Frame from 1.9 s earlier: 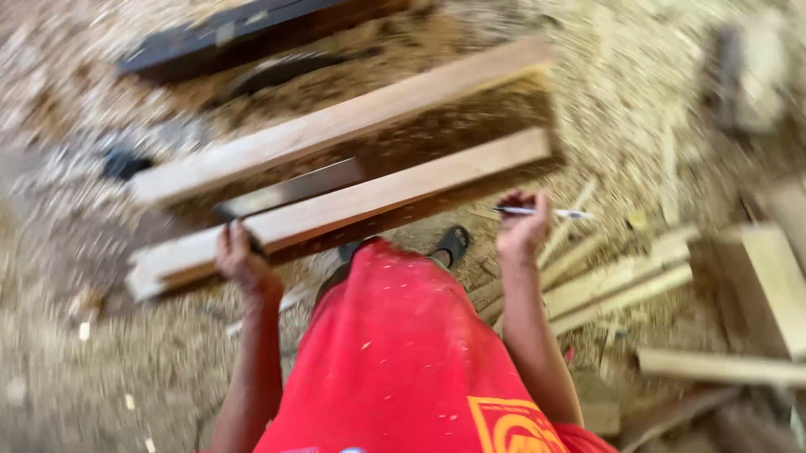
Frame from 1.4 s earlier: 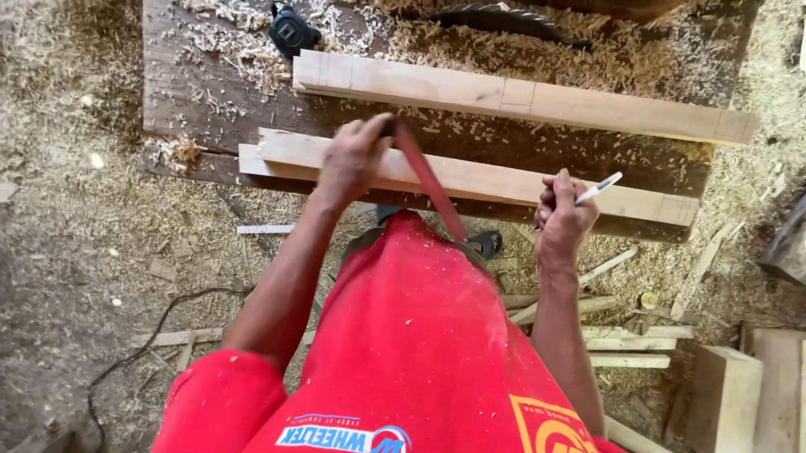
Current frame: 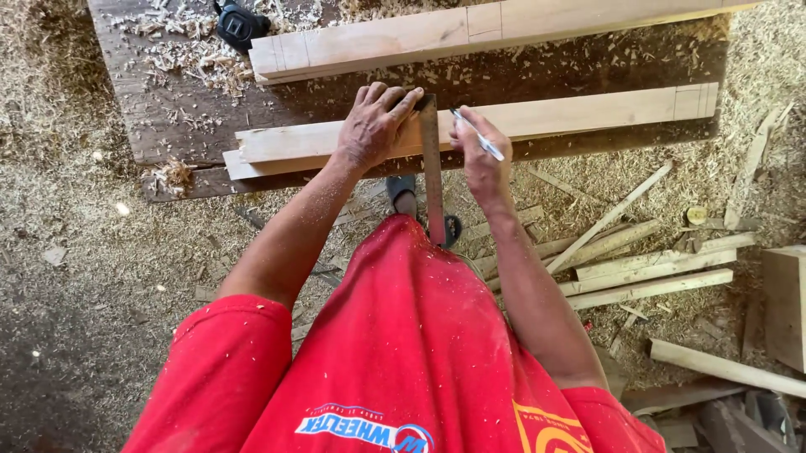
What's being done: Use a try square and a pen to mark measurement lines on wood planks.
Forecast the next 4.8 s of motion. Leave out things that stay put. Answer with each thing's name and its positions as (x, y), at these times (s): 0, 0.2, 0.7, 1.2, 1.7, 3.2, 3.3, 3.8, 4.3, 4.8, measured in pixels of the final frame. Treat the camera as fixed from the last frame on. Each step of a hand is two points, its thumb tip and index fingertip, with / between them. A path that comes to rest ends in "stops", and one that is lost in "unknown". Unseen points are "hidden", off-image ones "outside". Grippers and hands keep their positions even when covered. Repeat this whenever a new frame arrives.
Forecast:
metal try square with black handle: (432, 157) (431, 156) (446, 152) (466, 155) (466, 156) (257, 199) (263, 196) (261, 156) (266, 148) (268, 148)
white ballpoint pen: (479, 136) (466, 136) (509, 176) (541, 178) (539, 168) (476, 140) (476, 141) (504, 185) (455, 193) (476, 196)
left hand: (411, 117)/(419, 89) (411, 117)/(418, 90) (430, 111)/(434, 88) (449, 114)/(456, 86) (449, 111)/(453, 86) (223, 191)/(208, 169) (224, 196)/(205, 177) (251, 144)/(253, 145) (256, 152)/(249, 145) (257, 151)/(258, 154)
right hand: (467, 124)/(462, 112) (455, 126)/(449, 113) (495, 167)/(482, 158) (530, 164)/(518, 154) (529, 152)/(517, 143) (464, 130)/(456, 119) (463, 131)/(454, 121) (494, 162)/(489, 157) (437, 199)/(440, 174) (466, 193)/(464, 175)

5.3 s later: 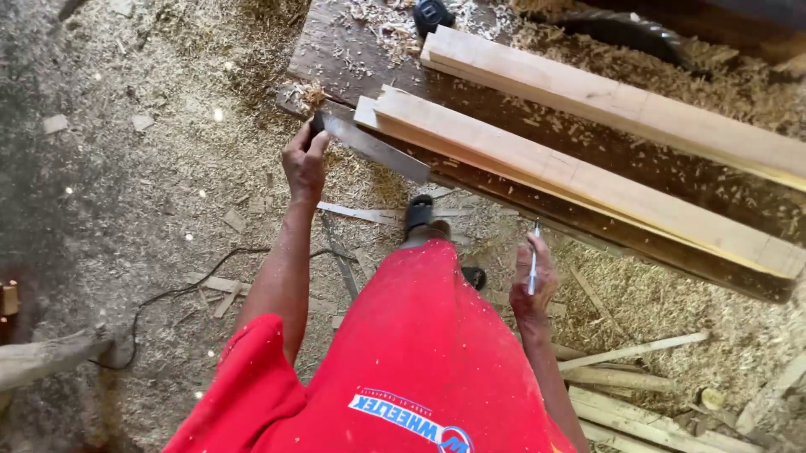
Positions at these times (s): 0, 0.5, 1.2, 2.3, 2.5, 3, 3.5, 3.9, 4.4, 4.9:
metal try square with black handle: (365, 143) (354, 137) (444, 97) (427, 87) (424, 100) (423, 96) (421, 97) (422, 96) (424, 91) (407, 93)
white ballpoint pen: (534, 259) (433, 155) (528, 84) (437, 57) (408, 60) (408, 63) (406, 64) (405, 64) (422, 34) (403, 40)
left hand: (321, 136)/(324, 127) (391, 137)/(408, 134) (450, 163)/(463, 144) (436, 129)/(434, 143) (435, 129)/(432, 142) (438, 128)/(430, 141) (435, 129)/(428, 138) (436, 127)/(428, 138) (436, 127)/(430, 139) (419, 122)/(414, 134)
right hand: (521, 247)/(527, 235) (415, 145)/(416, 132) (499, 90)/(502, 77) (428, 76)/(424, 79) (399, 82)/(400, 80) (400, 87)/(402, 81) (398, 88)/(400, 83) (397, 91)/(400, 86) (407, 59)/(412, 55) (391, 62)/(393, 58)

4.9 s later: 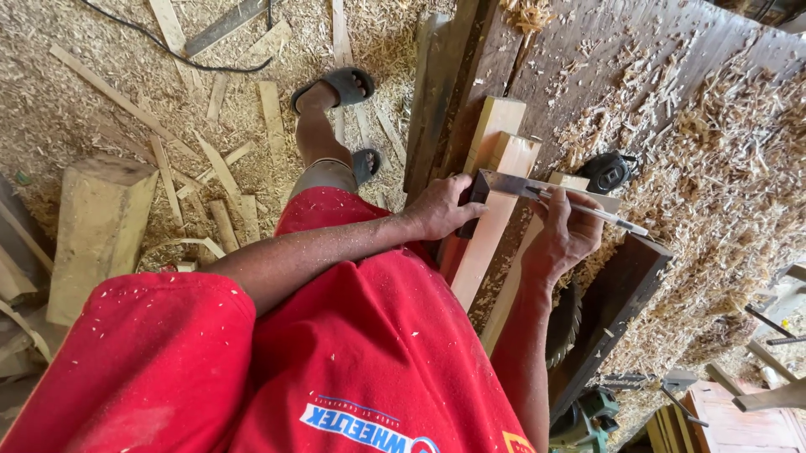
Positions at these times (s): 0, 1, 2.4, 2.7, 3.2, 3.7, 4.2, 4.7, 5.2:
metal try square with black handle: (519, 186) (519, 181) (518, 174) (520, 175) (528, 175) (436, 26) (448, 6) (578, 90) (571, 90)
white ballpoint pen: (588, 211) (574, 190) (582, 183) (577, 176) (602, 185) (568, 247) (526, 302) (436, 204) (440, 195)
left hand: (485, 208)/(469, 193) (487, 203)/(470, 190) (492, 196)/(474, 183) (493, 195)/(474, 181) (490, 193)/(474, 174) (411, 87)/(402, 75) (432, 62)/(423, 70) (518, 170)/(520, 146) (509, 168)/(509, 146)
right hand: (563, 191)/(568, 192) (544, 173)/(547, 175) (556, 166)/(559, 167) (547, 159)/(550, 162) (567, 165)/(572, 167) (558, 213)/(551, 219) (545, 281)/(533, 264) (427, 190)/(452, 186) (436, 177)/(454, 179)

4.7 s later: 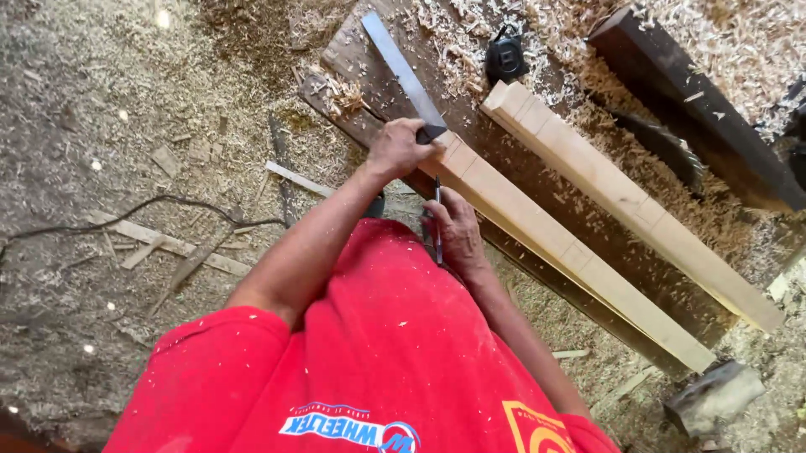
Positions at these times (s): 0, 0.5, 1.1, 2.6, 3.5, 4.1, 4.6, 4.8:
metal try square with black handle: (405, 79) (406, 81) (406, 81) (427, 82) (374, 126) (392, 129) (550, 223) (662, 329)
white ballpoint pen: (438, 220) (436, 212) (454, 230) (724, 344) (731, 384) (707, 379) (748, 392) (702, 363)
wood plank with chipped end: (554, 242) (554, 242) (554, 242) (597, 241) (582, 233) stops
pale wood plank: (529, 244) (529, 244) (529, 244) (529, 244) (553, 260) (563, 280) (563, 272) (563, 272)
left hand: (445, 145)/(431, 133) (443, 149)/(430, 139) (444, 151)/(429, 145) (451, 132)/(439, 130) (415, 146)/(408, 154) (436, 158)/(412, 162) (563, 235)/(577, 221) (637, 323)/(644, 316)
right hand: (425, 221)/(430, 204) (422, 208)/(429, 197) (442, 223)/(452, 212) (703, 343)/(705, 344) (712, 368)/(713, 371) (691, 356)/(693, 363) (740, 372)/(735, 374) (689, 357)/(701, 345)

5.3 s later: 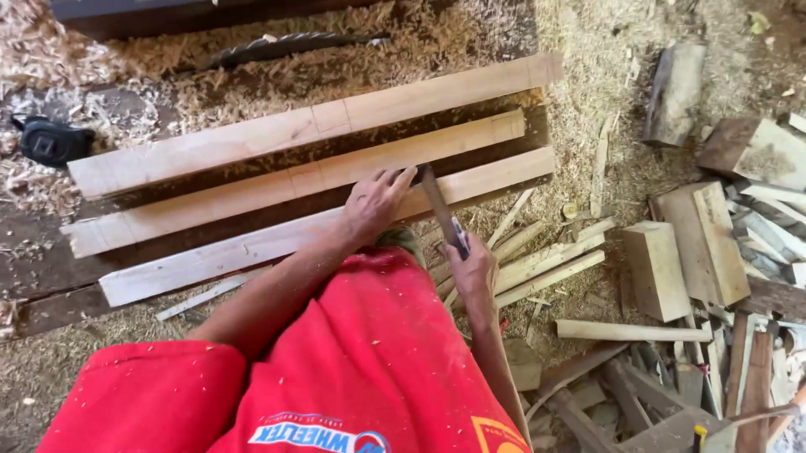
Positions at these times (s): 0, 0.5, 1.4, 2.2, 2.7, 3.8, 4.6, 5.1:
metal try square with black handle: (437, 201) (504, 195) (527, 167) (533, 160) (533, 163) (552, 159) (552, 162) (558, 156)
white ballpoint pen: (460, 234) (565, 216) (577, 180) (563, 178) (564, 194) (581, 174) (599, 201) (588, 175)
left hand: (401, 197)/(406, 169) (470, 178)/(491, 149) (491, 168)/(505, 134) (505, 162)/(515, 130) (503, 165)/(514, 132) (521, 162)/(533, 128) (520, 167)/(533, 130) (528, 159)/(539, 126)
right hand: (449, 248)/(458, 246) (553, 202)/(549, 209) (567, 170)/(563, 165) (541, 165)/(544, 159) (542, 182)/(542, 178) (560, 160)/(561, 156) (570, 186)/(568, 184) (566, 163)/(565, 158)

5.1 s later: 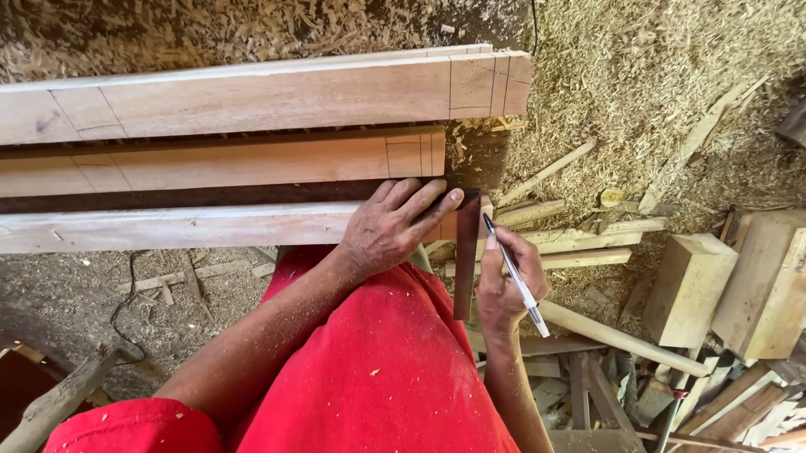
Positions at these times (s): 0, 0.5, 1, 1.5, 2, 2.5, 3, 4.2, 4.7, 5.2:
metal try square with black handle: (466, 245) (467, 247) (465, 248) (330, 251) (78, 345) (78, 355) (82, 353) (115, 242) (101, 255) (105, 252)
white ballpoint pen: (516, 276) (515, 273) (518, 297) (484, 306) (467, 297) (467, 291) (467, 289) (256, 315) (160, 287) (150, 282)
left hand: (427, 228)/(456, 188) (427, 228)/(458, 189) (425, 230)/(456, 190) (276, 233)/(264, 194) (75, 262)/(101, 256) (81, 266)/(107, 261) (83, 269)/(108, 262) (99, 224)/(90, 198) (97, 231)/(82, 200) (102, 231)/(85, 197)
right hand: (498, 241)/(501, 234) (495, 238)/(499, 232) (500, 264)/(497, 258) (472, 273)/(473, 265) (457, 267)/(458, 257) (456, 263)/(456, 254) (458, 258)/(461, 252) (256, 277)/(258, 270) (155, 256)/(155, 246) (146, 250)/(147, 242)

